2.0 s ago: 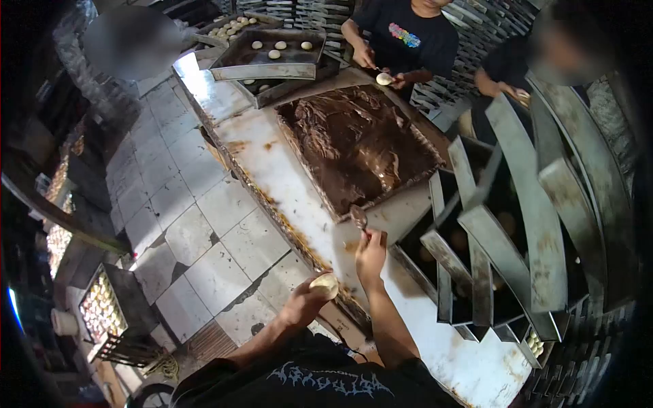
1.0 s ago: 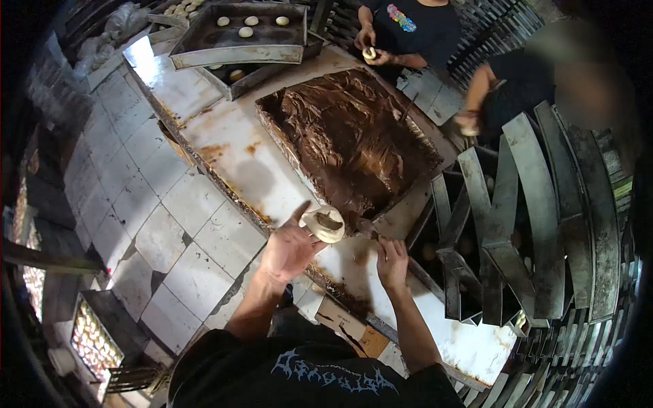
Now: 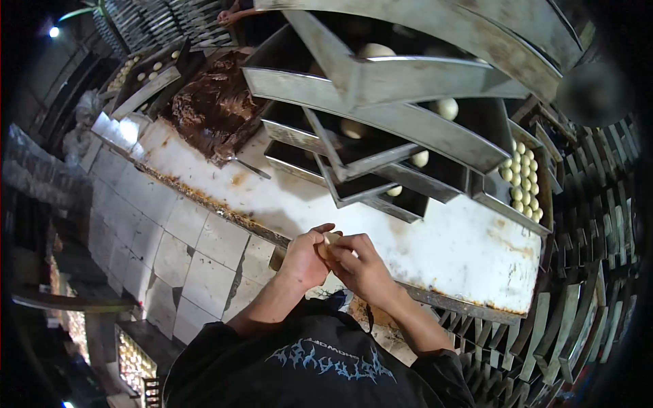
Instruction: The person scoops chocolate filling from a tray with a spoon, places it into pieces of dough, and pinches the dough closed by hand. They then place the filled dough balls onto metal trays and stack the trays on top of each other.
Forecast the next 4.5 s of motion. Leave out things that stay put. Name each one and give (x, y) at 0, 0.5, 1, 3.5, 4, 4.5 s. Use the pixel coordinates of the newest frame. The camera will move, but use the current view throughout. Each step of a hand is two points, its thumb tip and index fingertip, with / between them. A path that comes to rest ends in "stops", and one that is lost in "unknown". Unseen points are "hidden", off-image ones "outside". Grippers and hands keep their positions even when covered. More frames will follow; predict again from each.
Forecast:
metal spoon: (245, 165) (245, 165) (245, 165) (245, 165) (239, 158) (203, 132)
pale dough ball: (330, 243) (400, 263) (430, 249) hidden hidden hidden
pale dough ball: hidden hidden hidden (356, 240) (215, 216) (187, 173)
left hand: (323, 233)/(335, 222) (403, 254)/(411, 250) (428, 262)/(438, 238) (324, 237)/(340, 238) (218, 224)/(219, 203) (183, 179)/(189, 169)
right hand: (333, 263)/(333, 248) (414, 264)/(416, 255) (446, 240)/(445, 236) (363, 255)/(369, 245) (230, 166)/(234, 155) (195, 131)/(199, 130)

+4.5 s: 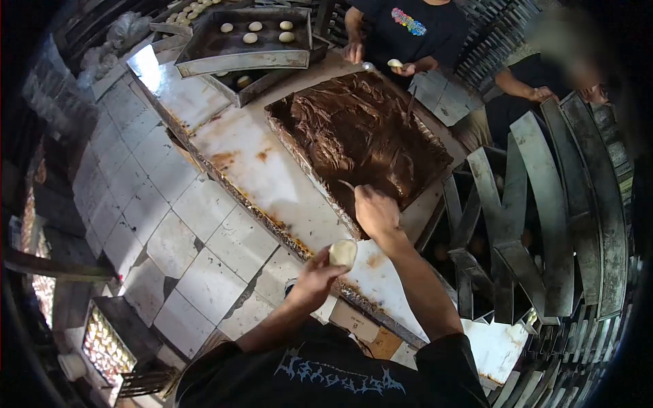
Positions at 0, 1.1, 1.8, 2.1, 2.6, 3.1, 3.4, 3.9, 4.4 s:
metal spoon: (350, 187) (381, 250) stops
pale dough ball: (343, 254) (397, 307) (489, 343) (480, 337) (478, 344) (484, 345) (481, 340) (491, 373) hidden
left hand: (345, 267)/(346, 248) (401, 307)/(406, 282) (492, 346)/(495, 338) (485, 345)/(492, 335) (470, 342)/(476, 332) (470, 344)/(478, 330) (464, 341)/(470, 332) (425, 314)/(426, 301) (427, 316)/(429, 306)
right hand: (358, 193)/(362, 194) (411, 301)/(408, 294) (481, 363)/(487, 357) (481, 335)/(482, 331) (482, 342)/(485, 340) (531, 395)/(532, 399) (485, 342)/(493, 333) (493, 375)/(488, 366) unknown

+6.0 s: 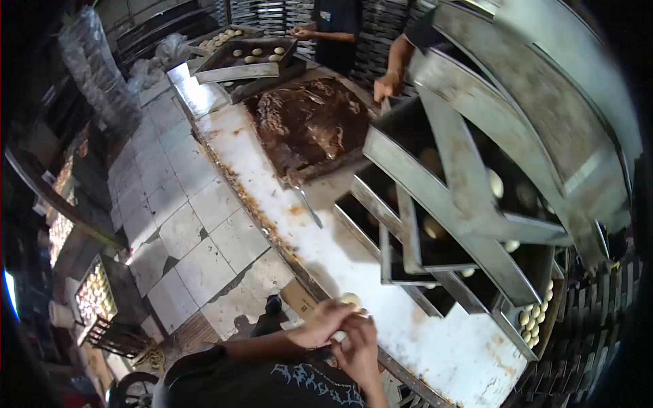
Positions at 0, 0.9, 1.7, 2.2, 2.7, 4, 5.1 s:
metal spoon: (306, 202) (284, 161) (307, 201) stops
pale dough ball: (349, 304) (262, 191) (292, 248) (391, 321) (414, 333) hidden hidden
pale dough ball: (523, 293) (523, 293) (523, 293) (523, 293) (523, 293) (523, 293) (325, 284)
left hand: (352, 304)/(359, 303) (242, 172)/(252, 169) (275, 221)/(289, 211) (404, 329)/(411, 322) (418, 350)/(441, 327) (351, 289)/(359, 271) (311, 284)/(320, 271)
right hand: (351, 336)/(356, 327) (278, 154)/(281, 155) (274, 217)/(283, 217) (407, 345)/(416, 334) (434, 331)/(436, 329) unknown

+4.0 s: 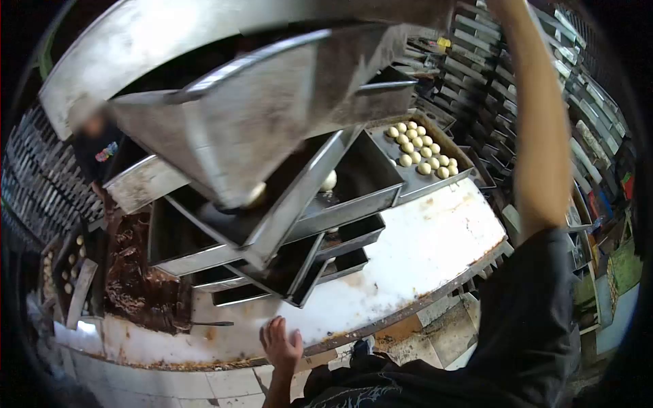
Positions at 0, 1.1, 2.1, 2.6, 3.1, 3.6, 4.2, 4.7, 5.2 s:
metal spoon: (207, 323) (207, 323) (185, 328) (207, 321) stops
pale dough ball: (405, 160) (275, 354) (143, 344) (229, 367) (369, 307) hidden hidden hidden hidden
left hand: (296, 330)/(282, 318) (273, 363)/(266, 350) (135, 354)/(137, 340) (215, 366)/(208, 345) (375, 306)/(372, 294) (383, 297)/(376, 278) (267, 347)/(269, 339) unknown
right hand: outside (253, 355)/(250, 350) (181, 338)/(174, 333) (207, 361)/(210, 357) (383, 309)/(380, 301) (382, 279)/(378, 274) (374, 331)/(368, 325) unknown

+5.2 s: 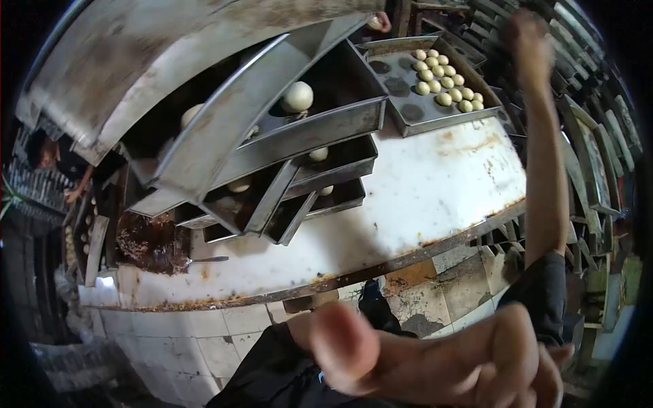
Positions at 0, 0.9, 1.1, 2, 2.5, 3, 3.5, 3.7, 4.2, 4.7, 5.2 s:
metal spoon: (203, 260) (203, 260) (203, 260) (164, 274) (194, 258) (201, 260) stops
pale dough ball: (444, 99) (283, 285) (246, 324) (159, 287) (157, 311) (255, 310) (234, 301) (225, 299) (232, 289) (382, 235) (444, 114)
left hand: (320, 319)/(506, 389) (300, 303)/(306, 285) (254, 322)/(252, 311) (148, 292)/(149, 281) (147, 311)/(149, 292) (244, 321)/(237, 277) (229, 304)/(227, 282) (215, 306)/(216, 284) (225, 287)/(230, 276) (383, 235)/(384, 220) (355, 246)/(361, 234)
right hand: (501, 19)/(498, 25) (345, 274)/(341, 265) (234, 320)/(231, 313) (152, 285)/(153, 283) (186, 271)/(184, 264) (247, 272)/(249, 271) (241, 312)/(231, 304) (229, 308)/(218, 300) (242, 302)/(226, 296) (390, 253)/(393, 238) (377, 226)/(372, 216)

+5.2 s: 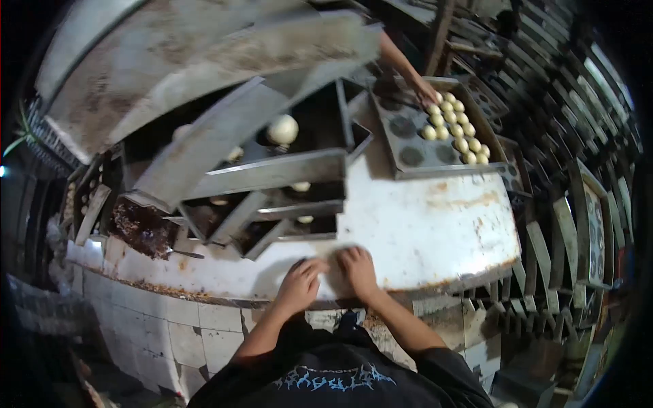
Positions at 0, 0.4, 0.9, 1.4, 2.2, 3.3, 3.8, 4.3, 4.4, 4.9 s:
metal spoon: (184, 254) (184, 254) (184, 254) hidden hidden (151, 240) (149, 249) (184, 253) stops
pale dough ball: (352, 204) outside hidden hidden hidden hidden hidden hidden hidden hidden
pale dough ball: (430, 133) (430, 133) (430, 133) (430, 133) (420, 169) (139, 283) (117, 260) (186, 303) (210, 309) (298, 286)
left hand: (316, 277)/(325, 268) (252, 271)/(248, 258) (303, 309)/(298, 279) unknown
right hand: (346, 263)/(343, 252) (358, 256)/(362, 252) unknown

